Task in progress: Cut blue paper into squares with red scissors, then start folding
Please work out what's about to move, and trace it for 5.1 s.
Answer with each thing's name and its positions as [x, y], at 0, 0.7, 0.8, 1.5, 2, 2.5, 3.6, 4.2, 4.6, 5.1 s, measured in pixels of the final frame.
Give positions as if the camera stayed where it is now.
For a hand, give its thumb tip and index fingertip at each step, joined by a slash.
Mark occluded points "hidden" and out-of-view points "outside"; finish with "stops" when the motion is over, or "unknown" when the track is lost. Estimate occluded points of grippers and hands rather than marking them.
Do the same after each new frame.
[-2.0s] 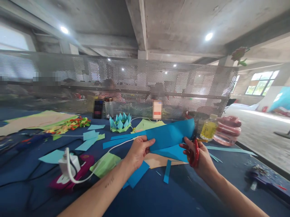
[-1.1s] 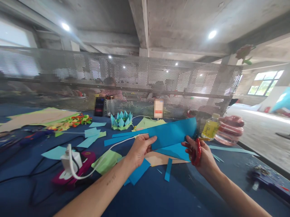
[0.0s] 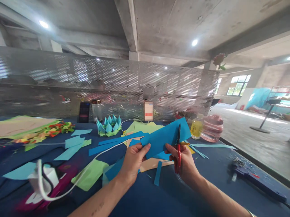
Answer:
red and yellow scissors: [179, 149] [176, 151] [175, 152] [169, 157] [167, 171] [171, 175] [168, 159] stops
blue paper sheet: [165, 139] [162, 140] [161, 141] [147, 130] [144, 127] [143, 128] [144, 129] [151, 133] stops
left hand: [153, 143]/[147, 154] [154, 146]/[156, 146] [155, 146]/[157, 145] [142, 136]/[136, 140] [138, 135]/[124, 144] [138, 135]/[129, 142] [140, 135]/[137, 137] [146, 138]/[145, 138] [146, 139]/[144, 141] [147, 139]/[146, 138]
right hand: [166, 144]/[169, 150] [163, 146]/[168, 157] [163, 148]/[168, 158] [160, 149]/[158, 160] [158, 150]/[160, 160] [159, 153]/[158, 176] [160, 152]/[163, 162] [160, 154]/[160, 160] [161, 154]/[161, 161] [159, 154]/[161, 162]

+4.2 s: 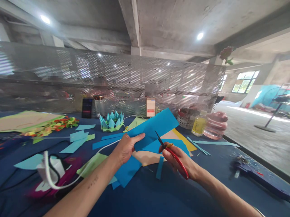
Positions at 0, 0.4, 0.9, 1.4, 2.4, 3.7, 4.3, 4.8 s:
blue paper sheet: [153, 129] [154, 130] [154, 130] [154, 130] [156, 134] [158, 137] [160, 140] [160, 143]
left hand: [148, 134]/[147, 134] [148, 134]/[146, 136] [150, 134]/[149, 134] [151, 134]/[150, 133] [153, 138]/[155, 136] [156, 141]/[158, 137] [157, 144]/[159, 141] [159, 146]/[161, 140]
right hand: [163, 150]/[162, 155] [163, 149]/[163, 156] [161, 149]/[163, 158] [158, 152]/[166, 159] [161, 150]/[170, 161] [161, 149]/[172, 162] stops

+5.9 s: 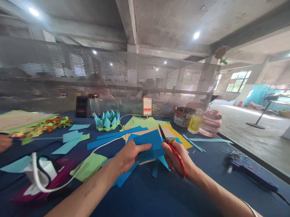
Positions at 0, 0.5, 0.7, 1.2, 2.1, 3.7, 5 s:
red and yellow scissors: [172, 150] [170, 147] [170, 148] [171, 146] [172, 150] [165, 158] [165, 157]
left hand: [154, 144]/[155, 137] [154, 140]/[155, 141] [154, 140]/[157, 140] [148, 137]/[149, 134] [154, 138]/[152, 137] [149, 137]/[147, 134] [150, 137]/[149, 134]
right hand: [162, 142]/[167, 154] [156, 150]/[164, 140] [156, 148]/[164, 140] [159, 149]/[164, 141] [163, 144]/[162, 148] [152, 157]/[163, 160] [153, 155]/[165, 162]

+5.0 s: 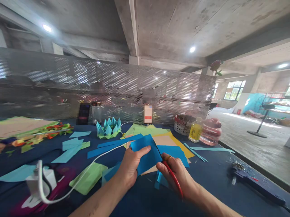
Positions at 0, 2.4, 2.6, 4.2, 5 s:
red and yellow scissors: [167, 166] [169, 164] [169, 164] [170, 163] [173, 158]
blue paper sheet: [146, 154] [150, 156] [150, 156] [152, 156] [143, 148]
left hand: [152, 145]/[150, 143] [158, 151]/[155, 148] [158, 151]/[156, 147] [160, 152]/[158, 150] [149, 142]/[147, 141]
right hand: [155, 164]/[167, 171] [160, 161]/[163, 168] [159, 162]/[164, 170] [160, 156]/[170, 169] [162, 150]/[168, 159]

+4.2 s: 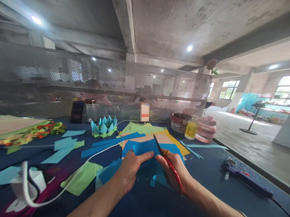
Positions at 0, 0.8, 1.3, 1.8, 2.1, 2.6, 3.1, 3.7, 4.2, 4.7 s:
red and yellow scissors: [166, 160] [169, 155] [168, 152] [166, 155] [176, 146] [177, 146] [179, 143] [182, 142] [168, 154] [166, 155]
blue paper sheet: [146, 154] [137, 146] [142, 153] [150, 164] [127, 163] [127, 174] [127, 189] stops
blue paper square: hidden hidden hidden [147, 160] [154, 145] [158, 144] [160, 141] [165, 135] [152, 154] [151, 156]
blue paper offcut: [162, 180] [162, 180] [162, 180] [162, 180] [162, 180] [162, 180] [162, 180] [186, 163] [170, 174] [164, 174]
left hand: [156, 150]/[153, 148] [144, 140]/[143, 139] [147, 150]/[146, 145] [149, 162]/[147, 151] [127, 164]/[129, 154] [121, 179]/[123, 164] [152, 160]/[150, 163] [166, 160]/[164, 157] [149, 146]/[146, 152] [153, 152]/[147, 160]
right hand: [155, 154]/[165, 166] [158, 148]/[164, 157] [159, 149]/[162, 149] [156, 158]/[161, 150] [166, 143]/[171, 139] [168, 141]/[172, 138] [171, 139]/[174, 136] [175, 136]/[177, 134] [160, 158]/[164, 149] [159, 156]/[162, 149]

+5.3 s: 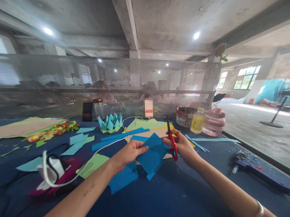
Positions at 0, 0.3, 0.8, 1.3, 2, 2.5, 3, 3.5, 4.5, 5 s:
blue paper square: [153, 151] [151, 155] [155, 142] [154, 143] [154, 143] [154, 143] [154, 143] [153, 143] [153, 143] [150, 146]
blue paper offcut: [151, 162] [149, 161] [154, 144] [153, 145] [152, 145] [151, 144] [152, 145] [152, 145] [152, 145] [148, 147]
left hand: [154, 146]/[153, 152] [154, 148]/[153, 154] [151, 142]/[146, 148] [150, 142]/[140, 148] [152, 143]/[140, 150] [152, 143]/[140, 151] [151, 142]/[140, 150] [152, 144]/[141, 150] [152, 145]/[141, 150] [154, 147]/[153, 150]
right hand: [163, 138]/[168, 134] [159, 149]/[165, 142] [164, 139]/[171, 135] [163, 140]/[170, 136] [163, 139]/[170, 135] [163, 140]/[170, 136] [163, 140]/[170, 136] [163, 140]/[170, 136] [163, 141]/[169, 137] [161, 142]/[168, 137]

